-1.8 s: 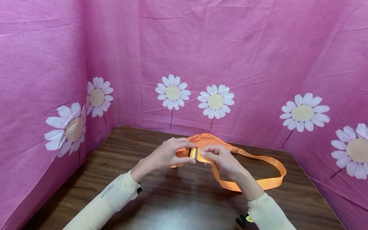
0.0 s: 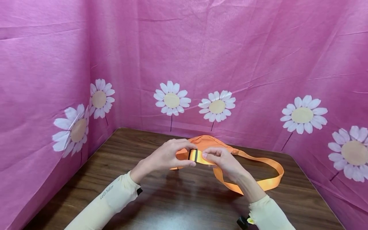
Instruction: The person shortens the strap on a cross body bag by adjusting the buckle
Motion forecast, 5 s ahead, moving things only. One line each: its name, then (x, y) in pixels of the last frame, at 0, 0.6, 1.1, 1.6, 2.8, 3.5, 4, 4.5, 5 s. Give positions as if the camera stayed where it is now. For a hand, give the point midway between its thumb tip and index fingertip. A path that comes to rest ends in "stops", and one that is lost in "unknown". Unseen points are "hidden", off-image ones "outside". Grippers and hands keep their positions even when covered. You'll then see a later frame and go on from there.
right hand: (205, 159) (205, 159) (212, 158) (211, 158) (212, 157) (206, 162) (211, 159) (220, 152) (228, 149)

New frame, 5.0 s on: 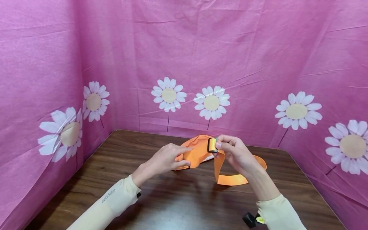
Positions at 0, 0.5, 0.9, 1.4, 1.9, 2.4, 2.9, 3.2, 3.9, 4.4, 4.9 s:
left hand: (196, 158) (203, 156) (205, 160) (203, 161) (203, 162) (202, 160) stops
right hand: (220, 148) (209, 157) (206, 161) (210, 159) (207, 160) (211, 157) (210, 158) (210, 158) (207, 158) (212, 157) (211, 158)

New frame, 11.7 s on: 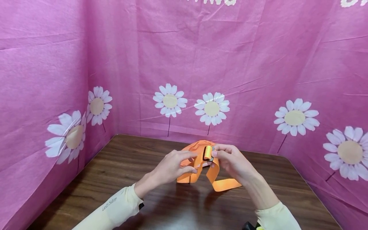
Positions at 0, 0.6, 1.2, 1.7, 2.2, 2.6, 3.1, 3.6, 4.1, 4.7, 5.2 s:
right hand: (216, 158) (213, 160) (210, 164) (210, 163) (208, 165) (212, 164) (209, 166) (213, 164) (212, 164) (211, 164) (215, 163)

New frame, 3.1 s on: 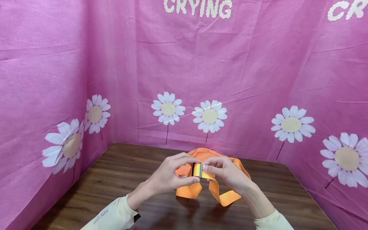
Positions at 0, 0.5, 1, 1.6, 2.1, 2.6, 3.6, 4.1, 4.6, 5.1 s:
right hand: (207, 172) (210, 170) (209, 170) (209, 170) (212, 169) (210, 171) (206, 172) (203, 172) (208, 168) (214, 165)

